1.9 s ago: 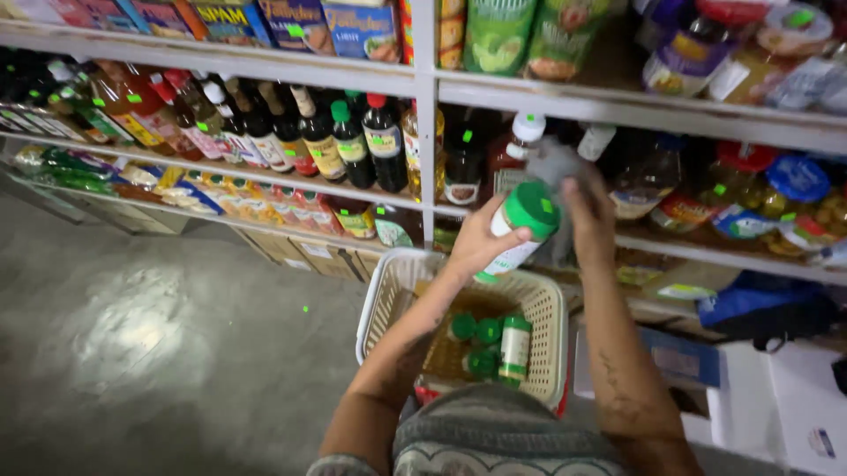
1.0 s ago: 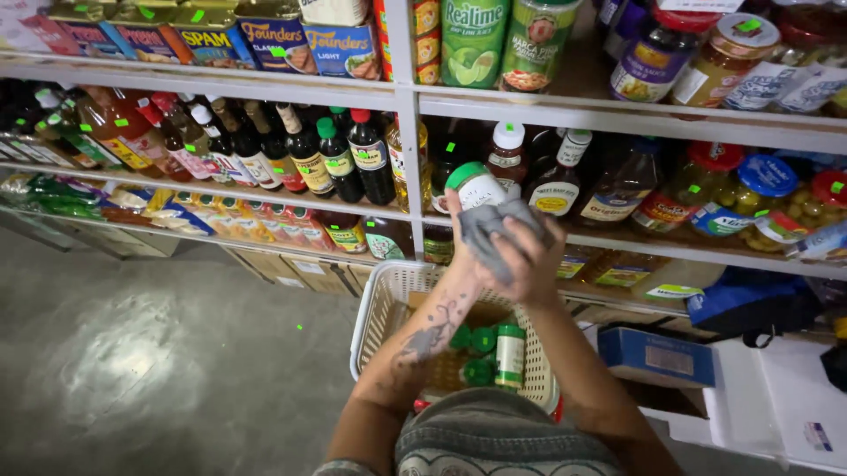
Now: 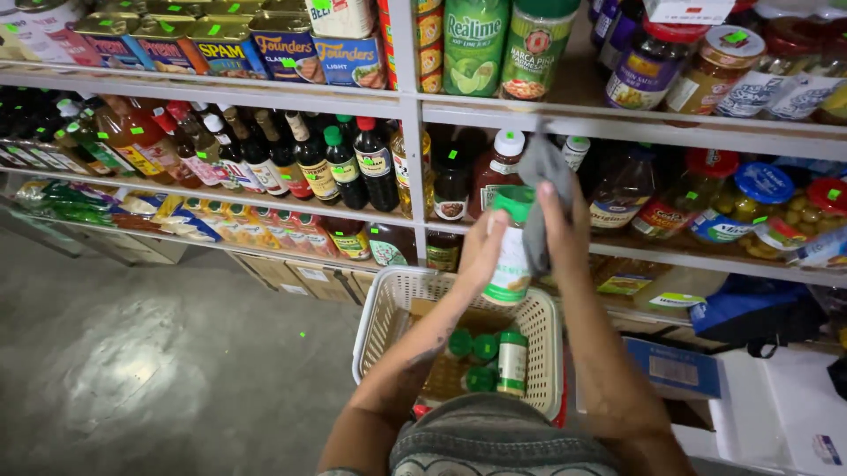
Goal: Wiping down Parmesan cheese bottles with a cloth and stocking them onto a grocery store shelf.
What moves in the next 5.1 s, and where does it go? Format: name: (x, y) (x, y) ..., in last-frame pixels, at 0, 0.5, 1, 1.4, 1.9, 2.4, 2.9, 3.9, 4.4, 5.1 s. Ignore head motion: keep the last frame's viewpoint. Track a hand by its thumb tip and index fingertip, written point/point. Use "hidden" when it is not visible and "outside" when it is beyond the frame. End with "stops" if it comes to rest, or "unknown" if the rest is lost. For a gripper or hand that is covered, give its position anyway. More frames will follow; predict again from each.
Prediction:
gray cloth: (544, 185) (534, 187) (518, 223) (580, 232) (630, 180) (613, 100) (603, 91) (594, 133) (499, 326) (504, 314)
green-capped Parmesan bottle: (510, 246) (500, 230) (494, 216) (526, 224) (695, 77) (629, 12) outside hidden hidden hidden
green-capped Parmesan bottle: (512, 362) (512, 362) (512, 362) (512, 362) (512, 362) (512, 362) (512, 362) (512, 362) (502, 342) (490, 317)
left hand: (507, 206)/(508, 206) (471, 193)/(492, 197) (469, 182)/(485, 183) (538, 215)/(525, 188) (655, 148)/(640, 36) (597, 61)/(587, 30) (588, 68)/(586, 53) (571, 151)/(588, 101) (493, 352)/(489, 342) (519, 355)/(500, 334)
right hand: (530, 192)/(542, 174) (519, 190)/(507, 176) (501, 218)/(513, 210) (577, 225)/(577, 200) (609, 141)/(671, 92) (605, 82)/(654, 34) (613, 76)/(634, 72) (582, 141)/(611, 83) (498, 327)/(503, 310) (496, 307)/(505, 293)

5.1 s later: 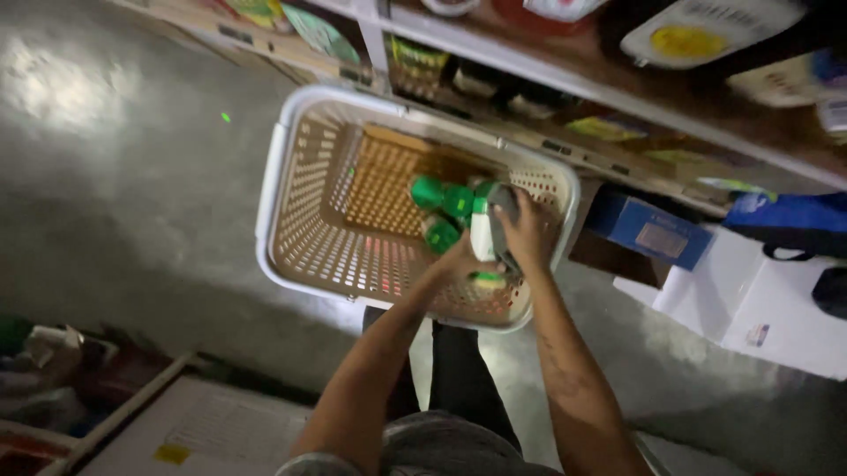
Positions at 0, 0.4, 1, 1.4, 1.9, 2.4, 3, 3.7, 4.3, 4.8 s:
gray cloth: (504, 218) (527, 230) (728, 201) (771, 298) (832, 311) outside (649, 233) outside (843, 296) (716, 341)
green-capped Parmesan bottle: (486, 233) (465, 226) (561, 325) (664, 405) outside outside (609, 323) hidden hidden outside
left hand: (506, 269)/(488, 233) (461, 235)/(462, 199) (559, 390)/(553, 248) (659, 318)/(651, 242) (771, 461)/(745, 342) (753, 447)/(749, 279) (649, 176)/(623, 83) outside outside (840, 90)/(754, 38)
right hand: (495, 207)/(513, 189) (478, 253)/(491, 239) (736, 210)/(723, 186) (634, 345)/(696, 297) (722, 349)/(744, 305) outside (624, 258)/(647, 199) (728, 352)/(814, 222) (687, 297)/outside (773, 290)/(783, 209)

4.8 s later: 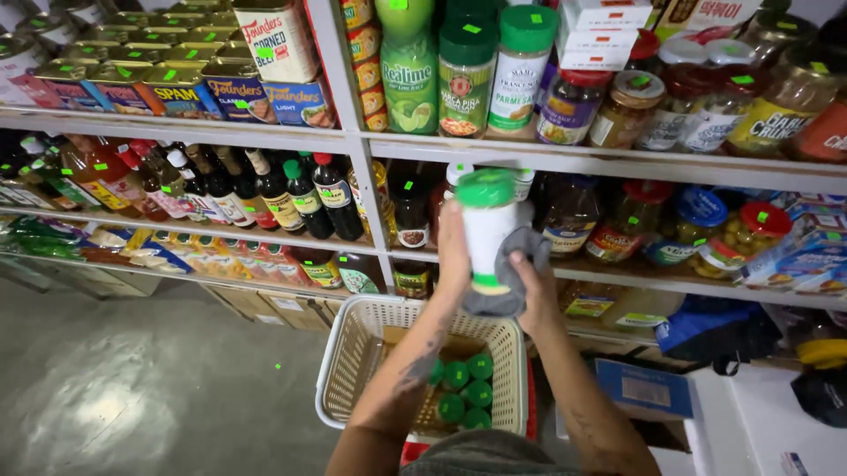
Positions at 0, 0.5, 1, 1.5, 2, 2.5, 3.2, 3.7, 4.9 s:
gray cloth: (513, 275) (540, 227) (519, 231) (496, 228) (527, 253) (549, 170) (537, 130) stops
green-capped Parmesan bottle: (488, 231) (494, 214) (495, 215) (496, 208) (480, 196) (566, 89) (542, 53) (538, 50) (537, 21)
left hand: (458, 198)/(471, 195) (456, 202)/(482, 192) (498, 220)/(475, 197) (485, 216)/(477, 193) (490, 203)/(466, 174) (554, 128)/(527, 59) (528, 102)/(508, 61) (522, 97)/(510, 82) (525, 93)/(524, 60)
right hand: (500, 244)/(511, 231) (548, 230)/(538, 217) (510, 250)/(525, 219) (483, 237)/(520, 204) (530, 252)/(529, 214) (528, 128)/(593, 78) (522, 121)/(561, 99) (528, 112)/(550, 100) (531, 112)/(538, 70)

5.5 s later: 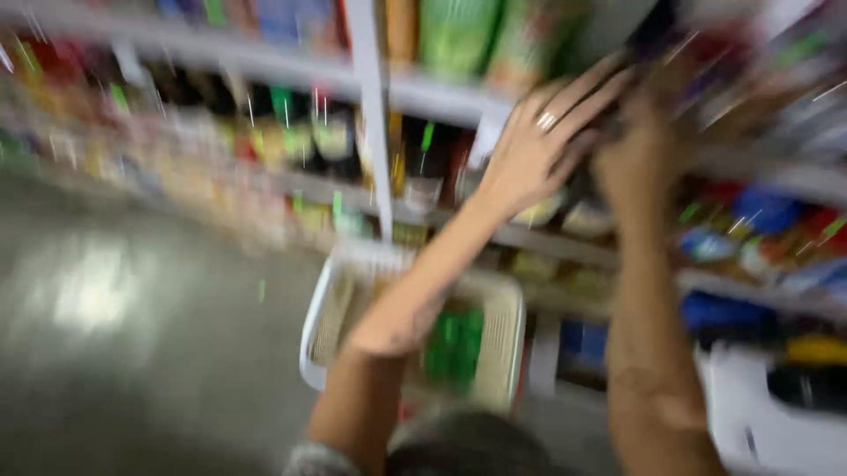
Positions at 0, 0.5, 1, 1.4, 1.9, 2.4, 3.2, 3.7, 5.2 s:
gray cloth: (506, 251) (464, 311) (477, 327) (464, 315) (525, 275) (515, 248) (567, 308) (595, 228) (546, 304)
green-capped Parmesan bottle: (437, 342) (437, 342) (437, 306) (444, 310) (487, 276) (528, 238) (558, 261) (551, 257) (559, 244)
left hand: (597, 132)/(615, 72) (443, 298)/(439, 303) (427, 305)/(425, 312) (450, 338)/(444, 292) (515, 307)/(508, 252) (524, 240)/(517, 194) (535, 216)/(541, 202) (545, 233)/(546, 223) (548, 210)/(519, 186)
right hand: (609, 119)/(635, 84) (456, 294)/(466, 281) (443, 325)/(438, 306) (452, 333)/(453, 290) (530, 247)/(531, 243) (499, 260)/(527, 215) (567, 224)/(545, 226) (588, 218)/(607, 193) (544, 262)/(555, 244)

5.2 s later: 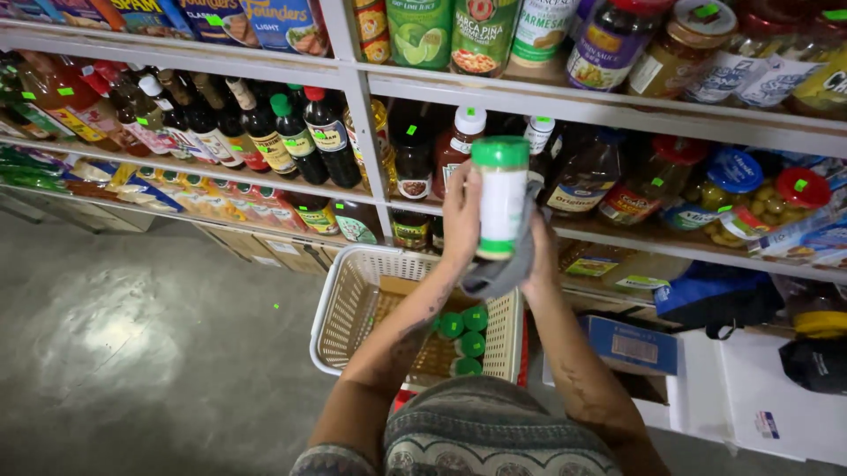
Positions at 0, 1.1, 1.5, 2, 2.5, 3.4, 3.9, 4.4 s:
gray cloth: (510, 264) (520, 170) (521, 223) (531, 200) (514, 200) (507, 243) (504, 208) (498, 271)
green-capped Parmesan bottle: (500, 197) (487, 218) (473, 200) (495, 213) (498, 232) (466, 194) (460, 170) (503, 201)
left hand: (490, 172)/(473, 165) (470, 180)/(483, 185) (434, 177)/(471, 174) (490, 201)/(497, 179) (514, 240)/(491, 205) (420, 183)/(457, 179) (421, 162)/(449, 149) (476, 172)/(486, 168)
right hand: (500, 224)/(513, 213) (504, 178)/(513, 159) (523, 214)/(545, 190) (515, 192)/(514, 190) (507, 178)/(506, 173) (513, 211)/(522, 197) (476, 218)/(515, 179) (532, 192)/(523, 192)

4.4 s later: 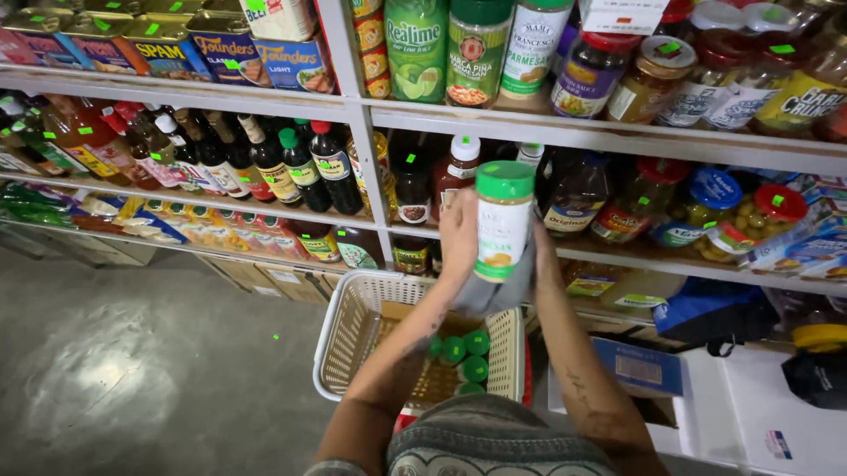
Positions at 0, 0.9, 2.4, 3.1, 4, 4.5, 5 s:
gray cloth: (500, 288) (526, 238) (503, 266) (506, 245) (519, 216) (559, 239) (523, 205)
green-capped Parmesan bottle: (502, 221) (492, 228) (491, 206) (472, 200) (496, 229) (503, 232) (512, 252)
left hand: (475, 194)/(484, 190) (460, 185)/(480, 188) (469, 215)/(480, 189) (443, 183)/(469, 180) (501, 201)/(503, 193) (482, 189)/(504, 198) (505, 213)/(506, 208)
right hand: (528, 212)/(520, 212) (518, 195)/(519, 203) (528, 211)/(510, 212) (498, 236)/(510, 211) (499, 238)/(528, 195) (582, 223)/(583, 202) (521, 205)/(538, 167)

